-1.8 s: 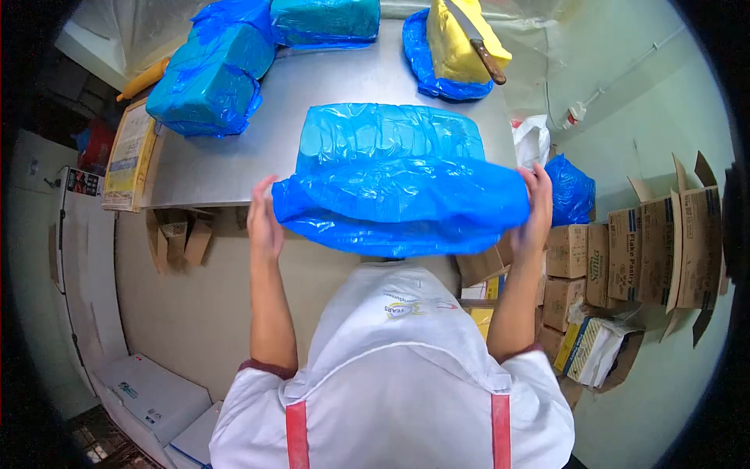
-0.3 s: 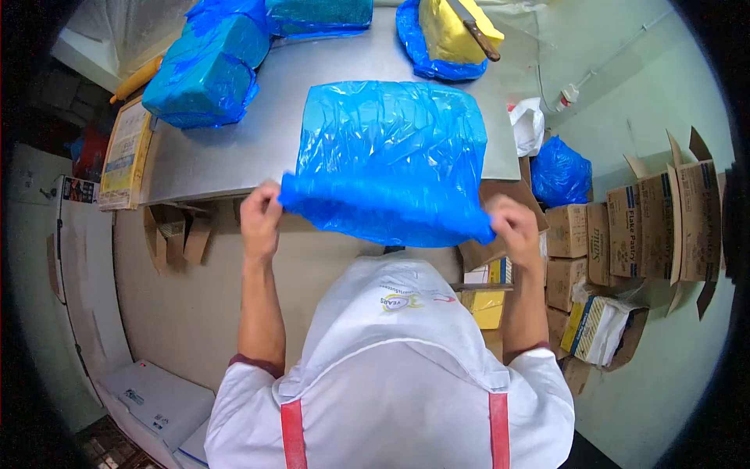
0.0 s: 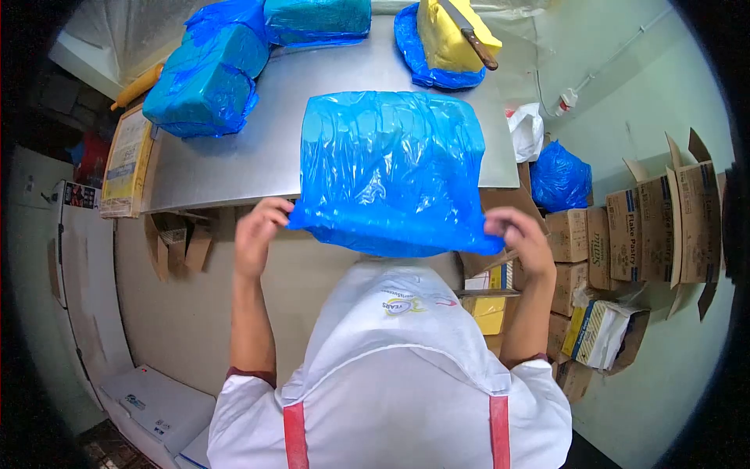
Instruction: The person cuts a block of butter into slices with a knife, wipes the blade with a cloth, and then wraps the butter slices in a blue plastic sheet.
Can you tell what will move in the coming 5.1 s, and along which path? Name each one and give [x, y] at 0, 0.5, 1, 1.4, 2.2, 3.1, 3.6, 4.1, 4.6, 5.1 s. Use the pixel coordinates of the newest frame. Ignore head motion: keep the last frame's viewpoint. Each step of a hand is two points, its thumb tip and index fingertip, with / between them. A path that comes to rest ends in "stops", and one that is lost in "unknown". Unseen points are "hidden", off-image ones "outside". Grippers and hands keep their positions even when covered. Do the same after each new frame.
large yellow butter block: [393, 143] [393, 143] [391, 132] [389, 126] [391, 151] [400, 156] [390, 140] [367, 129] stops
blue plastic bag: [393, 197] [397, 182] [401, 161] [399, 151] [398, 177] [391, 187] [333, 178] [330, 208] [342, 221] [339, 223]
left hand: [272, 220]/[283, 226] [295, 163]/[286, 165] [296, 116]/[297, 124] [301, 120]/[297, 132] [315, 103]/[323, 106] [315, 156]/[322, 152] [312, 175]/[328, 171] [320, 217]/[335, 199] [339, 210]/[358, 194] [332, 207]/[350, 190]
right hand: [500, 224]/[494, 229] [494, 164]/[497, 164] [495, 121]/[493, 135] [488, 137]/[490, 136] [468, 116]/[456, 118] [457, 121]/[446, 118] [410, 200]/[413, 188] [395, 200]/[381, 189] [390, 213]/[374, 194] [380, 202]/[371, 191]

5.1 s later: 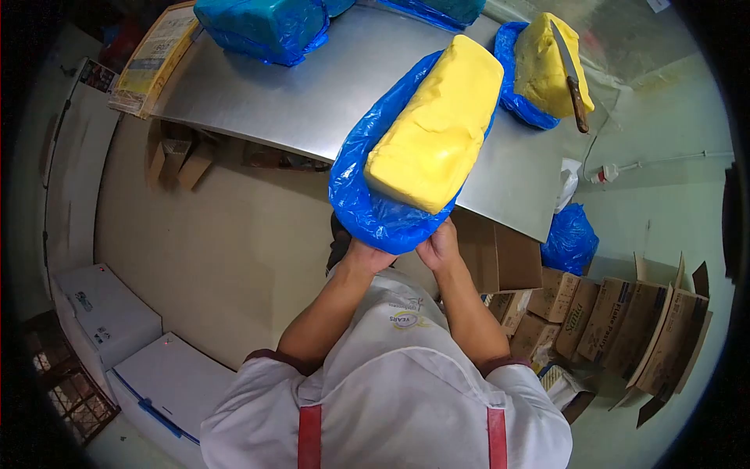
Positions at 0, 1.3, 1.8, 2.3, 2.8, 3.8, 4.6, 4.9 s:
large yellow butter block: [436, 125] [432, 127] [432, 128] [433, 127] [431, 125] [424, 122] [496, 186] [500, 177]
blue plastic bag: [373, 213] [387, 226] [383, 225] [402, 226] [397, 219] [389, 218] [463, 224] [480, 221]
left hand: [375, 196]/[400, 185] [377, 213]/[398, 204] [371, 231]/[388, 223] [403, 239]/[408, 237] [394, 214]/[389, 206] [355, 167]/[363, 151] [421, 131]/[420, 129] [418, 128]/[411, 122]
right hand: [424, 209]/[417, 192] [429, 236]/[420, 217] [414, 222]/[412, 207] [434, 245]/[433, 237] [431, 226]/[435, 216] [501, 88]/[480, 83] [551, 236]/[547, 222] [552, 225]/[546, 216]

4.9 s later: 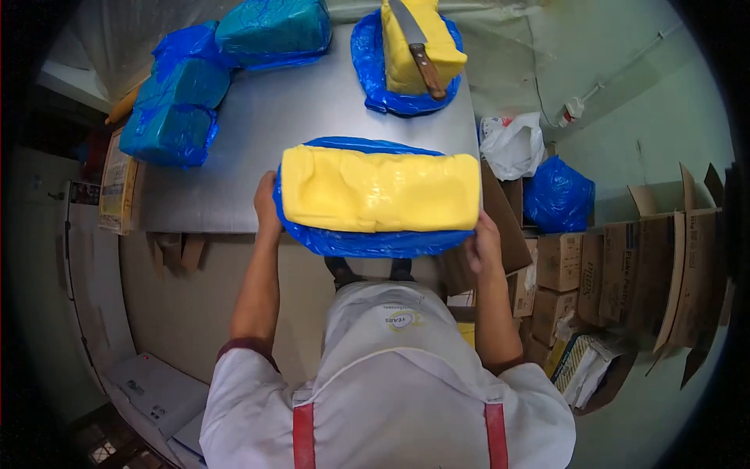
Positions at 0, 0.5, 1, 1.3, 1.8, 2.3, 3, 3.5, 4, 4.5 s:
blue plastic bag: [373, 243] [387, 240] [412, 248] [429, 249] [434, 252] [437, 251] [421, 261] [411, 261] [415, 246] [383, 254]
left hand: [285, 183]/[282, 179] [380, 257]/[395, 253] [405, 234]/[425, 221] [425, 248]/[442, 223] [430, 245]/[448, 228] [425, 252]/[431, 235] [423, 247]/[436, 234] [428, 259]/[413, 246] [383, 255]/[382, 246] [362, 260]/[362, 253]
right hand: [471, 212]/[463, 204] [477, 208]/[462, 198] [477, 219]/[467, 203] [474, 214]/[448, 213] [472, 224]/[455, 218] [494, 221]/[477, 217] [459, 243]/[451, 240] [471, 243]/[471, 243] [478, 187]/[480, 190] [485, 204]/[484, 200]

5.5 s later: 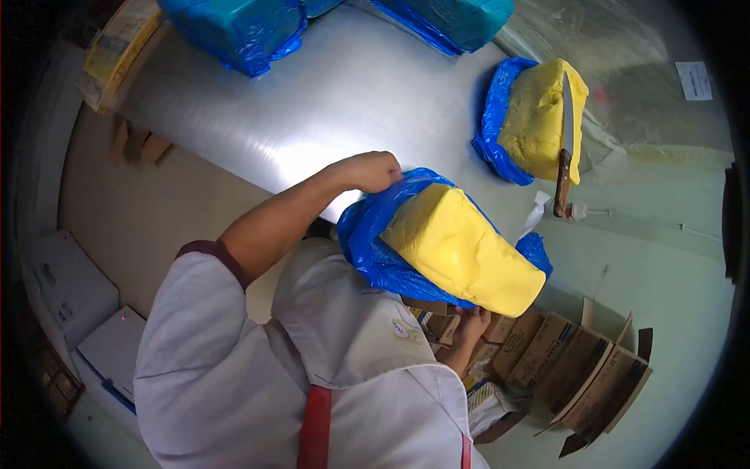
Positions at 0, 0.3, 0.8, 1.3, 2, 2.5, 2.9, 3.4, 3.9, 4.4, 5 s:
large yellow butter block: [461, 250] [460, 257] [449, 269] [459, 259] [458, 258] [453, 259] [455, 258] [457, 259] [477, 261] [508, 273] [508, 262]
blue plastic bag: [369, 238] [375, 211] [432, 192] [462, 186] [451, 177] [444, 184] [448, 183] [465, 195] [478, 209] [499, 225] [509, 215]
wooden-handled knife: [566, 148] [566, 148] [566, 148] [566, 148] [566, 148] [566, 148] [566, 148] [566, 148] [566, 148] [586, 267] [547, 265]
left hand: [394, 180]/[391, 182] [401, 153]/[396, 150] [409, 167]/[408, 160] [417, 144]/[421, 134] [406, 144]/[414, 139] [401, 176]/[410, 168] [406, 140]/[406, 137] [410, 164]/[414, 156] [392, 194]/[393, 171] [422, 193]/[426, 187] [440, 209]/[440, 201]
right hand: [478, 299]/[479, 293] [483, 293]/[489, 288] [494, 286]/[496, 279] [509, 278]/[504, 267] [503, 256]/[502, 249] [503, 255]/[503, 247] [502, 256]/[506, 248] [509, 257]/[510, 252] [566, 201]/[551, 203] [559, 286]/[560, 280] [523, 271]/[523, 269]

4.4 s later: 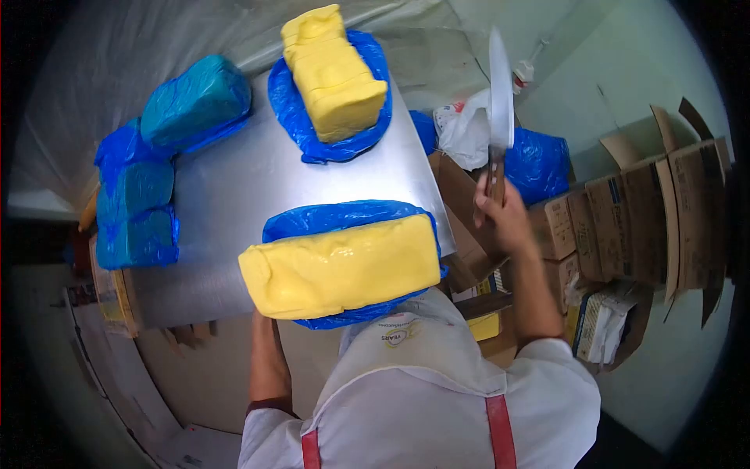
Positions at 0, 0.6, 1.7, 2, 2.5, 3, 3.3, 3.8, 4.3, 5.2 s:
large yellow butter block: [342, 266] [371, 241] [318, 259] [345, 236] [332, 250] [337, 253] stops
blue plastic bag: [340, 217] [353, 193] [268, 299] [295, 297] [284, 301] stops
wooden-handled knife: [499, 138] [482, 173] [481, 342] [458, 340] [443, 351] [377, 354] [278, 325] [279, 318] [283, 311] [312, 300]
left hand: [265, 256]/[275, 245] [304, 245]/[307, 236] [250, 293]/[235, 277] [266, 255]/[262, 240] [279, 298]/[243, 274] [235, 279]/[215, 261] [208, 233]/[211, 203] [240, 220]/[249, 194] [255, 222]/[254, 180] [288, 211]/[276, 171]
right hand: [478, 197]/[478, 187] [455, 207]/[456, 204] [464, 358]/[463, 347] [445, 358]/[445, 349] [432, 367]/[435, 359] [366, 389]/[367, 370] [281, 366]/[290, 355] [282, 358]/[288, 344] [289, 348]/[299, 346] [317, 321]/[321, 313]

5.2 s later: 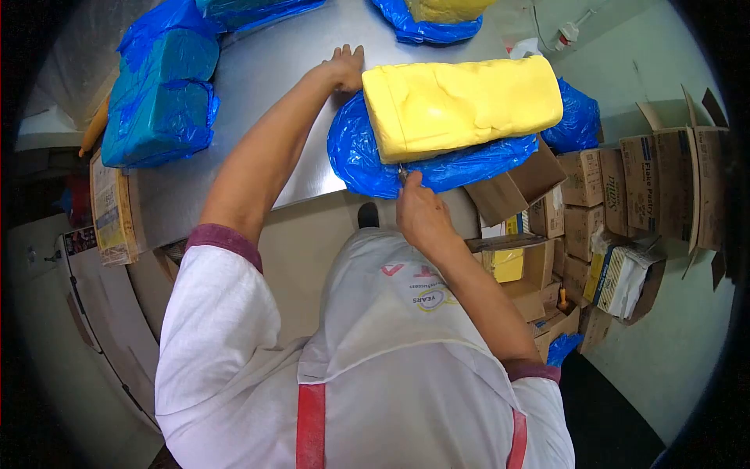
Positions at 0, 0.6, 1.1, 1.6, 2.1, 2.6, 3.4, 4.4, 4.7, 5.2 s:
wooden-handled knife: [403, 174] [401, 172] [405, 170] [452, 273] [445, 157] [437, 157] [420, 174] [425, 171] [481, 294] [467, 164]
left hand: [371, 84]/[358, 46] [368, 67]/[371, 63] [386, 102]/[377, 80] [381, 93]/[369, 64] [403, 25]/[395, 20] [400, 42]/[396, 20] [379, 82]/[383, 42] [395, 95]/[376, 89] [400, 92]/[378, 86] [423, 29]/[406, 25]
right hand: [410, 198]/[414, 190] [401, 193]/[411, 190] [411, 196]/[415, 184] [468, 324]/[476, 310] [445, 207]/[460, 202] [440, 207]/[455, 205] [427, 202]/[431, 192] [432, 209]/[434, 195] [496, 335]/[503, 320] [466, 213]/[480, 209]

